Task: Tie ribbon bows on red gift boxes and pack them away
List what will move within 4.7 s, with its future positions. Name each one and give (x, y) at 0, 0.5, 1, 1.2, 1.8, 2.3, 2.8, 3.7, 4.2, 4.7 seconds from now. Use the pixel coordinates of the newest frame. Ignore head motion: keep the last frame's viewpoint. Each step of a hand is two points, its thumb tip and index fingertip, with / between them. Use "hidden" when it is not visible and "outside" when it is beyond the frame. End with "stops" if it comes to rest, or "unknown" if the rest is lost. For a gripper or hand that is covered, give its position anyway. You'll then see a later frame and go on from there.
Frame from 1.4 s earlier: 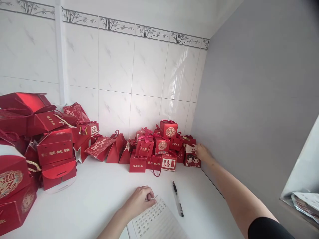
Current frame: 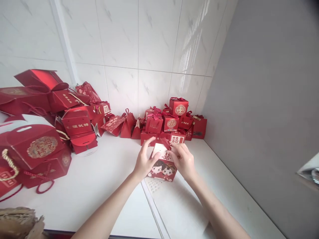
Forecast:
left hand: (159, 150)/(154, 138) (161, 144)/(155, 146) (163, 150)/(163, 141) (162, 148)/(160, 148) (161, 152)/(165, 145) (161, 152)/(165, 147) stops
right hand: (171, 150)/(167, 143) (166, 154)/(165, 148) (167, 154)/(167, 146) (168, 153)/(170, 146) (167, 152)/(166, 151) (165, 152)/(167, 153) stops

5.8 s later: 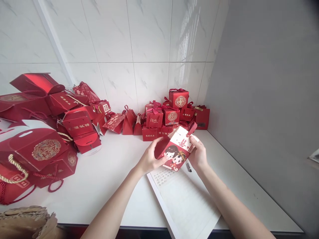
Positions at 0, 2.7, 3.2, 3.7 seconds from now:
clear pen with black cap: (188, 166) hidden hidden (83, 181)

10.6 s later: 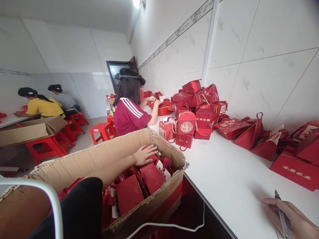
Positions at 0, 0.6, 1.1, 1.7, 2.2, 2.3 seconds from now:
clear pen with black cap: (282, 214) outside outside outside outside outside
left hand: (152, 160)/(158, 152) (161, 134)/(163, 126) outside outside outside outside
right hand: (267, 210)/(264, 205) outside/(310, 195) outside outside outside outside

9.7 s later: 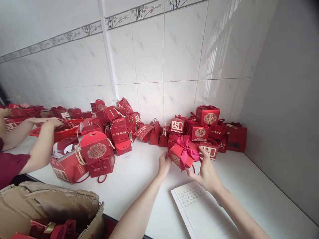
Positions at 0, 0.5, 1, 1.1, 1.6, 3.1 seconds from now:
red gift box with satin bow and cord handle: (183, 153) (184, 160) (183, 160) (182, 162) (184, 165) (188, 159)
left hand: (172, 155)/(172, 158) (165, 151)/(170, 153) (171, 154)/(172, 157) (171, 155)/(171, 158) (174, 157)/(173, 159) (178, 161)/(175, 164)
right hand: (188, 166)/(199, 146) (188, 173)/(197, 154) (187, 174)/(196, 155) (188, 175)/(195, 155) (190, 176)/(195, 155) (194, 173)/(198, 151)

